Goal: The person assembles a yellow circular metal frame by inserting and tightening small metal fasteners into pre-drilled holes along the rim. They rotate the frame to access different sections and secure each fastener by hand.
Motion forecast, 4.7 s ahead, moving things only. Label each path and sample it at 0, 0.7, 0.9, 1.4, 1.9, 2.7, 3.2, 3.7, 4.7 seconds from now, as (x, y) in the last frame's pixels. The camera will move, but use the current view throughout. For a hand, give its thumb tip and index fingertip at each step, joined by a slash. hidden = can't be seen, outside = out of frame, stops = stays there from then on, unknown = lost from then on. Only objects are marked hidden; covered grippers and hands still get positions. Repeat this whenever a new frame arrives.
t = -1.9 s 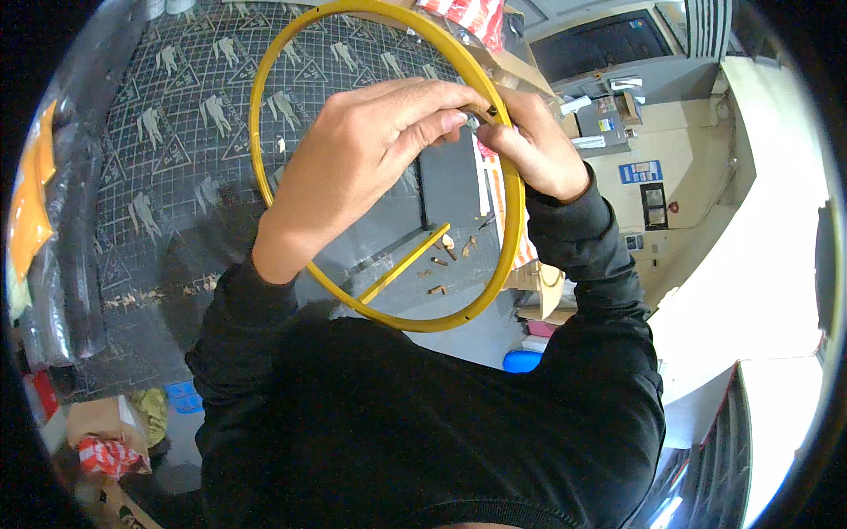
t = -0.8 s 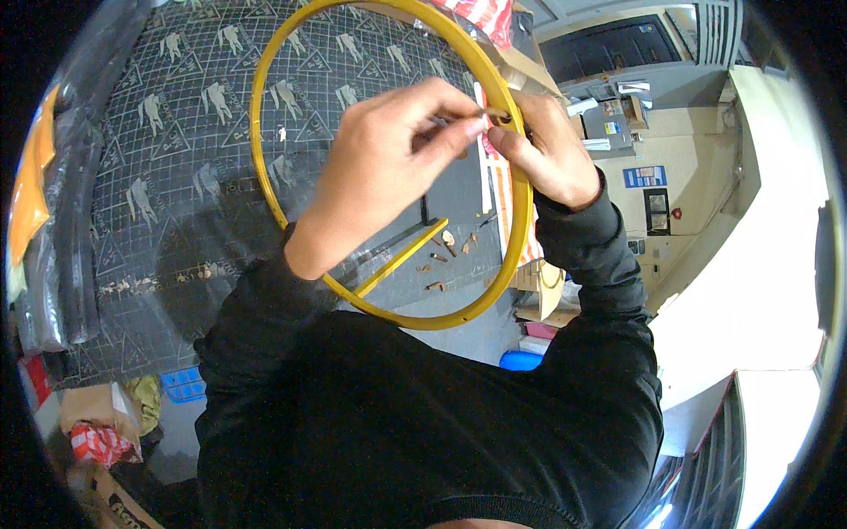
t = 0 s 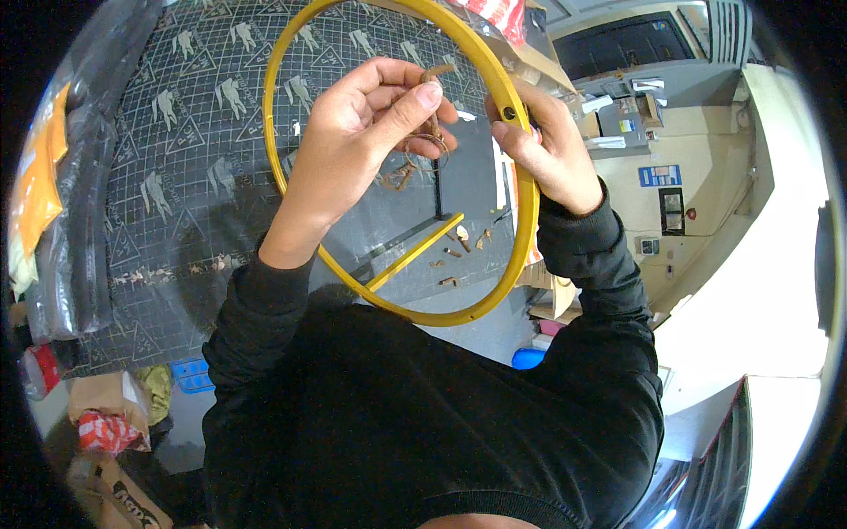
yellow circular metal frame: (402, 159) (402, 161) (400, 160) (364, 186) (357, 203) (423, 199) (481, 198) (484, 216) (470, 253)
yellow metal rod: hidden hidden hidden (466, 111) (458, 125) (581, 172) (582, 188) (577, 205) (578, 180)
bunch of hex keys on a key ring: (426, 132) (487, 140) (495, 141) (392, 127) (385, 140) (415, 90) (458, 156) (474, 169) outside
left hand: (435, 93)/(439, 84) (479, 154)/(471, 143) (485, 159)/(479, 146) (397, 159)/(387, 143) (369, 161)/(364, 153) (408, 112)/(410, 88) (492, 149)/(481, 139) (498, 172)/(487, 160) outside
right hand: (496, 132)/(495, 115) (494, 157)/(496, 125) (492, 160)/(496, 116) (488, 148)/(439, 93) (470, 151)/(425, 100) (429, 156)/(460, 68) (491, 168)/(520, 97) (495, 203)/(528, 132) (477, 217)/(496, 106)

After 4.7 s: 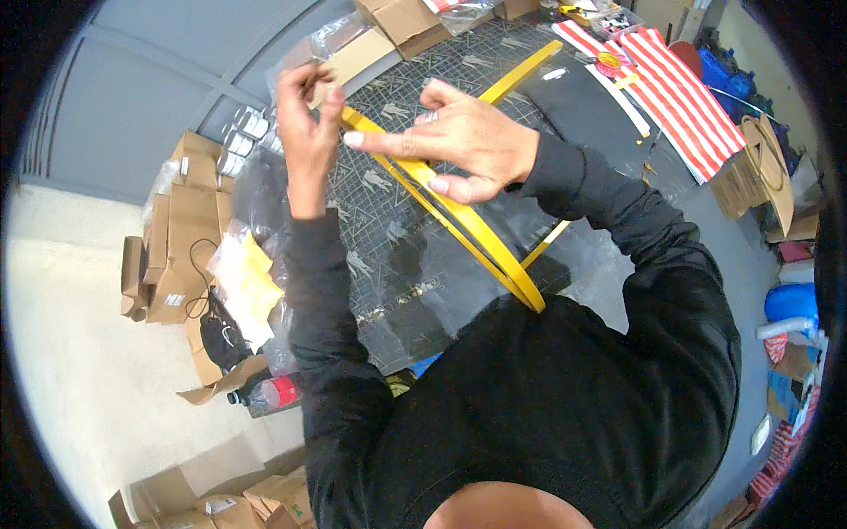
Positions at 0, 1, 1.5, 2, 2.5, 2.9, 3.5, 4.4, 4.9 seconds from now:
yellow circular metal frame: (443, 208) (421, 172) (425, 172) (422, 174) (412, 183) (406, 193) (402, 195) (386, 209) (382, 208)
yellow metal rod: (503, 86) (406, 51) (421, 45) (411, 46) (405, 65) (380, 64) (370, 66) (381, 88) (372, 88)
bunch of hex keys on a key ring: (318, 90) hidden hidden hidden hidden hidden hidden hidden (375, 170)
left hand: (334, 81)/(323, 75) (320, 95)/(325, 119) (312, 95)/(325, 114) (292, 100)/(306, 112) (269, 129)/(284, 140) (269, 128)/(284, 134) (269, 131)/(277, 132) (259, 139)/(269, 141) (373, 186)/(382, 173)
right hand: (436, 182)/(357, 139) (393, 76)/(411, 86) (407, 68)/(402, 73) (396, 79)/(392, 80) (369, 108)/(372, 103) (368, 115)/(368, 105) (376, 125)/(367, 109) (381, 126)/(370, 120) (376, 121)/(371, 104)

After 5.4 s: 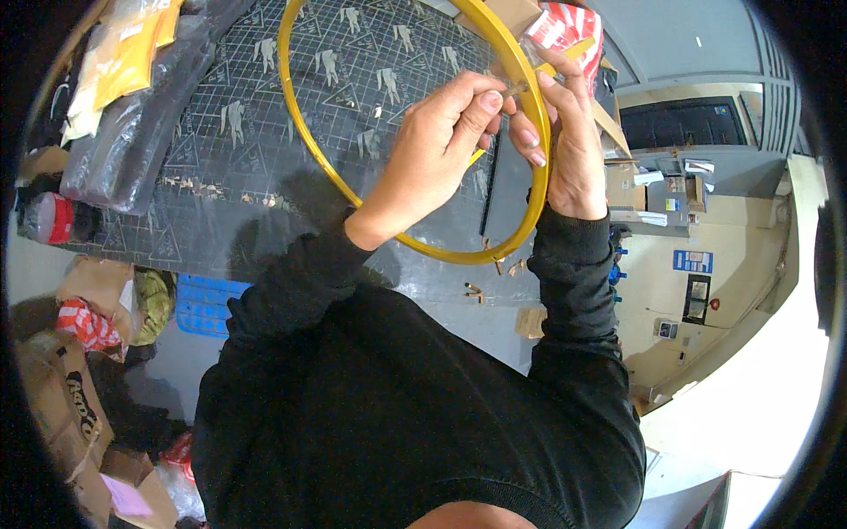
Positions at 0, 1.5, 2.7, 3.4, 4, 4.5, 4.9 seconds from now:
yellow circular metal frame: (416, 116) (415, 120) (439, 108) (447, 131) (461, 136) (471, 152) (472, 160)
yellow metal rod: (566, 57) (567, 60) (590, 73) (595, 85) (582, 57) (581, 61) (590, 71)
bunch of hex keys on a key ring: (507, 94) (516, 105) (456, 76) (434, 111) (476, 141) (503, 162) (482, 185)
left hand: (495, 102)/(506, 96) (510, 117)/(501, 120) (507, 114)/(474, 107) (488, 129)/(460, 101) (484, 93)/(517, 80) (512, 99)/(483, 92) (506, 137)/(473, 122)
right hand: (550, 79)/(540, 54) (553, 89)/(546, 64) (544, 97)/(543, 84) (528, 103)/(522, 92) (508, 52)/(496, 45) (499, 66)/(497, 56) (508, 87)/(503, 74)

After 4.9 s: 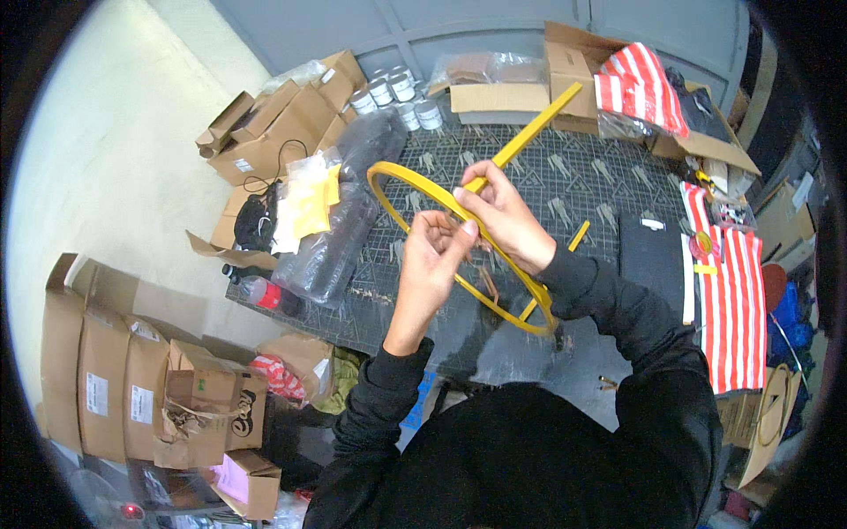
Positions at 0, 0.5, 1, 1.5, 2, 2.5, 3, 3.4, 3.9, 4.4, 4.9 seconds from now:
yellow circular metal frame: (462, 247) (460, 248) (469, 247) (465, 251) (481, 240) (467, 246) (450, 252) (445, 255) (453, 255) (451, 259) (448, 263)
yellow metal rod: (525, 136) (514, 142) (526, 140) (527, 144) (546, 140) (534, 148) (525, 160) (517, 166) (532, 174) stops
bunch of hex keys on a key ring: (474, 262) (474, 250) (467, 226) (449, 226) (423, 234) (484, 258) (484, 261) (461, 237) (452, 239) (441, 231) (451, 241)
left hand: (470, 224)/(456, 223) (478, 232)/(470, 225) (468, 238)/(471, 237) (438, 219)/(443, 217) (449, 226)/(436, 216) (457, 247)/(465, 230) (476, 239)/(464, 234) (461, 251)/(453, 237) (439, 233)/(447, 219) (459, 240)/(446, 223) (464, 261)/(461, 242)
right hand: (457, 193)/(463, 185) (467, 193)/(469, 188) (477, 195)/(477, 192) (472, 204)/(473, 199) (473, 206)/(475, 203) (468, 205)/(471, 198) (469, 205)/(473, 198) (473, 207)/(477, 198) (479, 209)/(483, 200) (479, 216)/(482, 206) (468, 222)/(471, 212)

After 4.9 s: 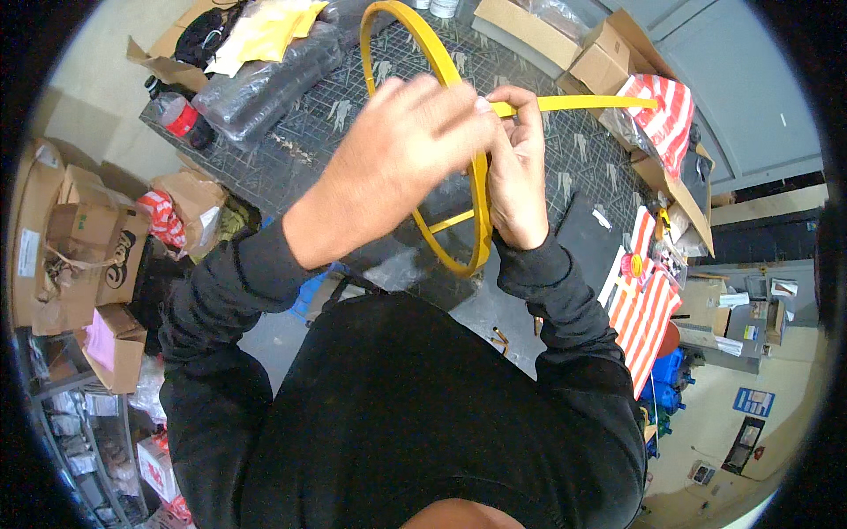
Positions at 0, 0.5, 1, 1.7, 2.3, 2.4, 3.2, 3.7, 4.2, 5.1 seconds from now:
yellow circular metal frame: (427, 138) (433, 136) (435, 141) (432, 143) (435, 139) (437, 137) (440, 130) (459, 134) (454, 143) (466, 142)
yellow metal rod: (574, 102) (573, 107) (576, 113) (574, 112) (577, 112) (578, 113) (572, 110) (583, 168) (579, 169) (583, 185)
bunch of hex keys on a key ring: (448, 114) (461, 132) (456, 160) (444, 117) (417, 112) (417, 91) (402, 68) (433, 86) (436, 89) (457, 79)
left hand: (458, 143)/(473, 119) (463, 152)/(459, 98) (453, 191)/(436, 158) (422, 111)/(438, 97) (450, 115)/(434, 119) (454, 119)/(431, 101) (439, 83)/(421, 71) (473, 103)/(461, 83) (479, 118)/(470, 93) (483, 109)/(478, 93)
right hand: (480, 104)/(486, 97) (486, 99)/(496, 94) (489, 106)/(500, 101) (484, 113)/(492, 105) (481, 118)/(490, 110) (482, 118)/(492, 110) (514, 128)/(546, 117) (494, 144)/(518, 131) (489, 151)/(514, 138) (503, 157)/(525, 147)

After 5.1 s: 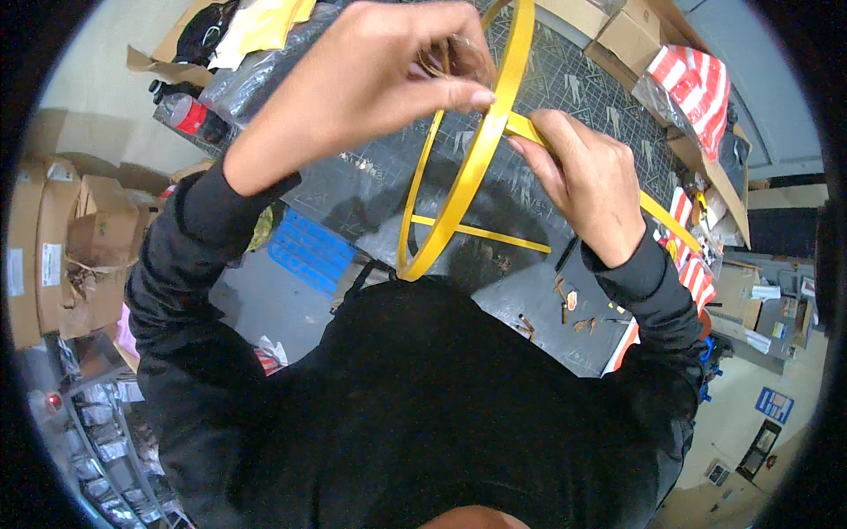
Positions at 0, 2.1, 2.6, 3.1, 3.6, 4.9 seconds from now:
yellow circular metal frame: (466, 132) (467, 114) (486, 155) (474, 157) (474, 163) (476, 134)
yellow metal rod: (609, 180) (599, 152) (635, 160) (620, 134) (630, 123) (614, 88)
bunch of hex keys on a key ring: (443, 60) (444, 137) (471, 181) (496, 186) (501, 191) (487, 97)
left hand: (480, 94)/(472, 74) (460, 153)/(432, 142) (513, 150)/(481, 157) (525, 164)/(501, 168) (532, 172)/(517, 158) (482, 112)/(470, 94)
right hand: (514, 145)/(540, 133) (505, 135)/(513, 102) (549, 142)/(556, 101) (542, 84)/(545, 107) (510, 66)/(552, 102) (619, 28)/(608, 59)

